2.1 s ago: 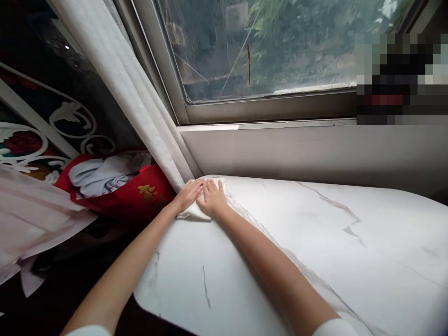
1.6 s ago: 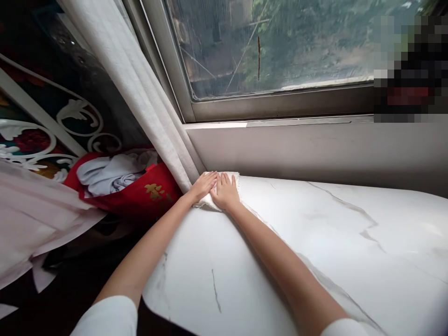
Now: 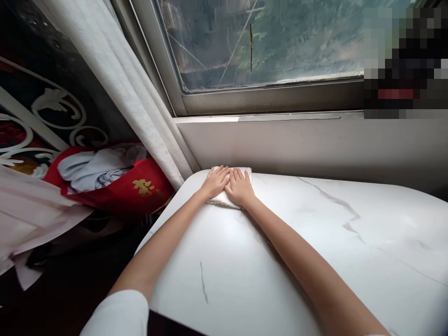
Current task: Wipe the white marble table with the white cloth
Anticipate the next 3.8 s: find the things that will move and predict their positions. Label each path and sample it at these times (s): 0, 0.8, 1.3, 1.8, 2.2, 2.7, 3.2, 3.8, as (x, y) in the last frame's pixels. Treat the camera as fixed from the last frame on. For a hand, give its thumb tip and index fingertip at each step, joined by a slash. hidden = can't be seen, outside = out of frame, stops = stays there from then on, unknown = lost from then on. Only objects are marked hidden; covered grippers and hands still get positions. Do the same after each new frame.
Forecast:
white cleaning cloth: (228, 189) (249, 288) (267, 187) (281, 219) outside (326, 230) (323, 195) outside
left hand: (228, 177)/(231, 171) (244, 257)/(252, 232) (263, 174)/(267, 170) (282, 205)/(282, 193) outside/(348, 295) (325, 219)/(324, 201) (325, 187)/(323, 176) outside
right hand: (226, 184)/(231, 171) (243, 274)/(244, 234) (267, 180)/(267, 169) (285, 214)/(282, 195) outside/(355, 302) (330, 219)/(324, 199) (331, 190)/(324, 176) outside

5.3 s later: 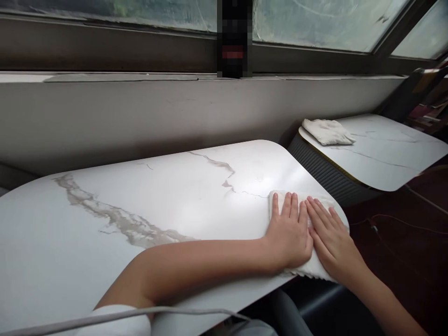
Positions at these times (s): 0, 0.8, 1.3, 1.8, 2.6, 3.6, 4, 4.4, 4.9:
white cleaning cloth: (307, 234) (239, 152) (251, 221) (220, 244) (191, 167) (152, 198) (147, 175) (111, 279) (83, 264)
left hand: (312, 229)/(305, 201) (239, 147)/(237, 138) (252, 214)/(249, 191) (217, 231)/(220, 205) (184, 159)/(185, 149) (144, 187)/(148, 172) (139, 167)/(141, 156) (102, 258)/(112, 226) (68, 251)/(78, 222)
right hand: (311, 228)/(307, 202) (244, 147)/(239, 138) (254, 213)/(248, 191) (223, 234)/(216, 207) (189, 162)/(187, 150) (147, 191)/(145, 174) (141, 172)/(141, 158) (105, 273)/(97, 233) (73, 257)/(70, 228)

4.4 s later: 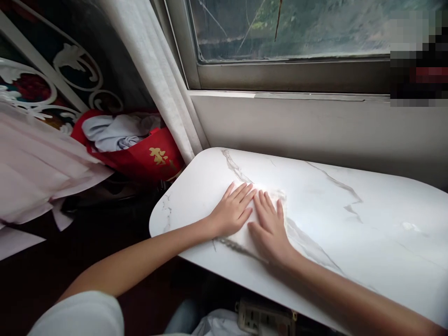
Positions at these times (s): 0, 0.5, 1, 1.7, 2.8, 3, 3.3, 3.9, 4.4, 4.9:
white cleaning cloth: (252, 224) (235, 205) (232, 159) (184, 223) (244, 180) (244, 219) (268, 267) (286, 168) (305, 219) (345, 273)
left hand: (252, 208)/(257, 191) (233, 193)/(237, 179) (231, 151)/(235, 145) (184, 210)/(194, 192) (244, 172)/(246, 162) (244, 210)/(250, 190) (265, 261)/(275, 227) (285, 160)/(288, 153) (306, 204)/(305, 188) (350, 259)/(351, 232)
right hand: (251, 218)/(252, 192) (237, 198)/(235, 181) (234, 154)/(237, 144) (179, 227)/(188, 200) (246, 174)/(247, 162) (246, 215)/(245, 192) (269, 268)/(264, 229) (291, 162)/(291, 152) (310, 211)/(307, 191) (351, 264)/(349, 230)

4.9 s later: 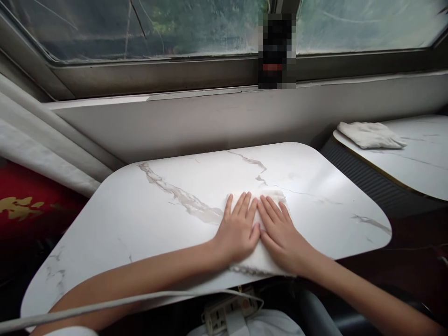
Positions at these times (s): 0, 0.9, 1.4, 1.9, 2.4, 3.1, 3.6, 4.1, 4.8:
white cleaning cloth: (258, 233) (262, 179) (344, 244) (290, 162) (305, 157) (328, 231) (277, 161) (280, 172) (262, 225)
left hand: (258, 220)/(258, 199) (260, 170)/(257, 158) (350, 239)/(344, 209) (290, 154)/(284, 146) (307, 150)/(302, 142) (334, 223)/(330, 200) (278, 154)/(276, 146) (281, 165)/(277, 155) (264, 214)/(262, 194)
right hand: (260, 224)/(254, 199) (263, 172)/(257, 160) (354, 242)/(347, 213) (292, 155)/(286, 147) (310, 152)/(303, 143) (336, 227)/(332, 199) (280, 156)/(276, 146) (283, 168)/(279, 157) (265, 220)/(258, 192)

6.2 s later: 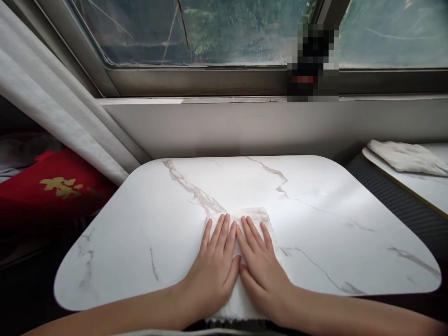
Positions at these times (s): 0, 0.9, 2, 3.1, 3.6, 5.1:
white cleaning cloth: (238, 264) (226, 168) (198, 184) (99, 272) (145, 187) (188, 174)
left hand: (236, 254)/(241, 224) (224, 159)/(226, 153) (195, 175)/(199, 165) (99, 253)/(116, 224) (144, 177)/(152, 168) (184, 167)/(189, 159)
right hand: (240, 260)/(232, 224) (226, 163)/(227, 152) (197, 170)/(199, 162) (75, 277)/(102, 230) (143, 178)/(148, 166) (186, 166)/(189, 158)

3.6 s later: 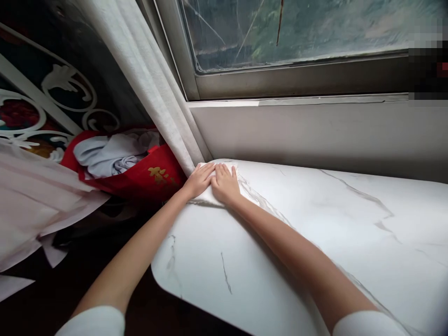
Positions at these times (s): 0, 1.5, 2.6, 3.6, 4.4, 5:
white cleaning cloth: (212, 185) (251, 179) (290, 290) (315, 223) (330, 208) (367, 221)
left hand: (212, 175)/(218, 167) (249, 171)/(252, 163) (286, 265)/(291, 236) (318, 208)/(318, 192) (334, 196)/(334, 183) (371, 208)/(366, 191)
right hand: (214, 177)/(217, 165) (254, 171)/(254, 162) (291, 279)/(286, 235) (322, 216)/(319, 194) (340, 198)/(334, 182) (376, 210)/(367, 191)

